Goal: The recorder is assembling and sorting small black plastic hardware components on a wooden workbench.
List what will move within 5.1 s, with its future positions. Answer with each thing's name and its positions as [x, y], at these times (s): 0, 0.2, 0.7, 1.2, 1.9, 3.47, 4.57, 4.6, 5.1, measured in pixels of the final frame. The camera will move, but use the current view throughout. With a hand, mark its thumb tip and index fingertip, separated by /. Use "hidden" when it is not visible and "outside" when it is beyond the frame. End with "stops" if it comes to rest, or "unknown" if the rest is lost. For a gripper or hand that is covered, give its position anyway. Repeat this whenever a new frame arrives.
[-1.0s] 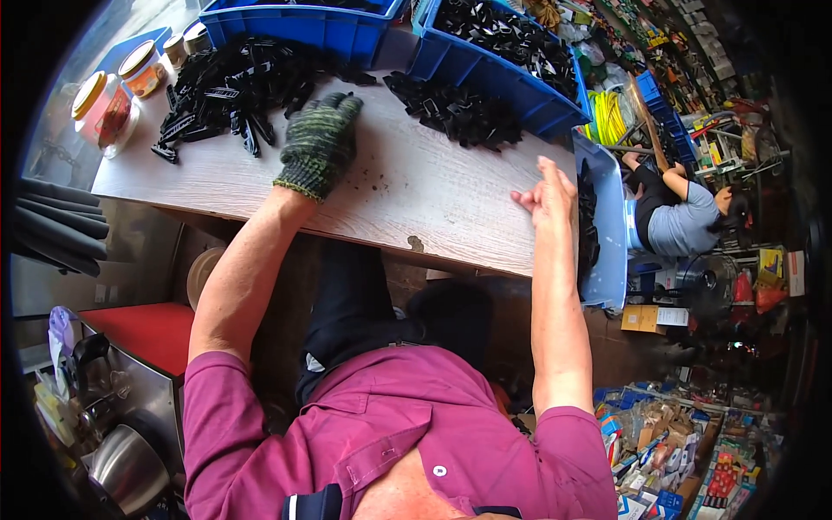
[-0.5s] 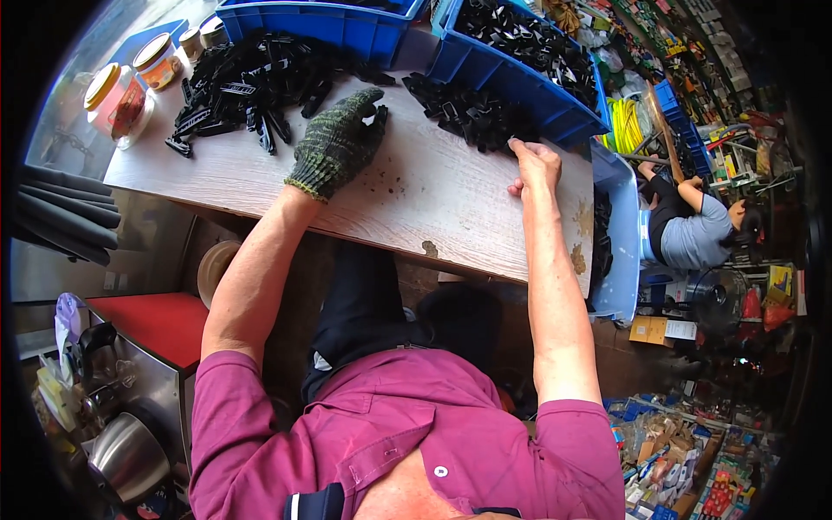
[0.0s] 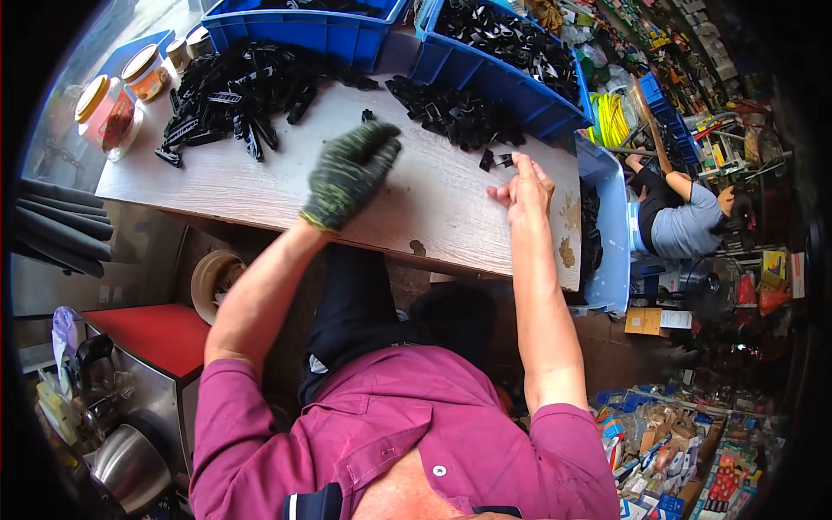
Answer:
long black plastic clip body: [368, 117] [368, 117] [368, 117] [391, 150] [476, 201] hidden hidden hidden hidden
small black plastic cap: [504, 160] [472, 176] [460, 187] [475, 185] [486, 189] hidden hidden hidden hidden
small black plastic cap: [486, 160] [486, 160] [486, 160] [486, 160] [486, 160] [487, 162] [463, 175] [463, 177] [478, 179]
long black plastic clip body: [360, 82] [360, 82] [360, 82] [360, 82] [360, 82] [360, 82] [360, 82] [360, 82] [409, 133]
left hand: [396, 149]/[396, 134] [458, 174]/[454, 159] [444, 169]/[446, 157] [383, 151]/[388, 137] [461, 204]/[461, 189] [387, 114]/[389, 106] [454, 190]/[452, 176] [454, 191]/[453, 178] [395, 142]/[389, 132]
right hand: [512, 150]/[510, 159] [486, 169]/[484, 177] [473, 175]/[464, 186] [490, 172]/[483, 196] [505, 179]/[485, 193] [491, 149]/[500, 164] [473, 164]/[464, 181] [472, 164]/[464, 181] [492, 168]/[484, 194]

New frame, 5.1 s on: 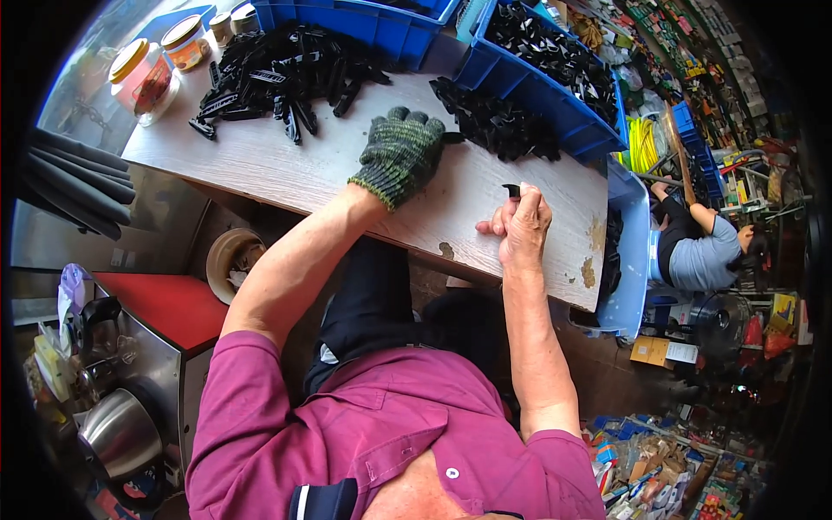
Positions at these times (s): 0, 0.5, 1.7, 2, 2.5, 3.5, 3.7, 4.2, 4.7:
long black plastic clip body: [449, 136] [502, 198] hidden hidden hidden hidden hidden hidden hidden
small black plastic cap: hidden hidden hidden hidden hidden [486, 153] [480, 155] [502, 166] [501, 169]
left hand: [434, 143]/[429, 132] [489, 197]/[490, 186] [455, 133]/[466, 117] [461, 149]/[466, 138] [464, 150]/[469, 138] [477, 142]/[479, 145] [475, 148]/[471, 155] [384, 103]/[381, 82] [399, 143]/[404, 127]
right hand: [526, 181]/[516, 205] [534, 188]/[514, 195] [549, 174]/[549, 185] [515, 161]/[517, 173] [500, 154]/[501, 164] [495, 153]/[487, 154] [491, 151]/[483, 154] [513, 153]/[499, 174] [516, 156]/[498, 175]

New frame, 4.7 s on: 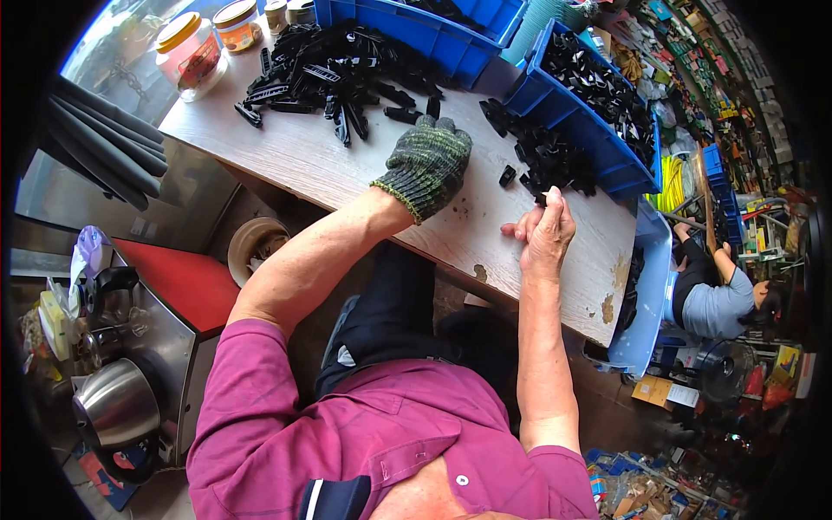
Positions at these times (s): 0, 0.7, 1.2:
left hand: [445, 159]/[451, 144] [470, 176]/[473, 166] [465, 176]/[461, 164]

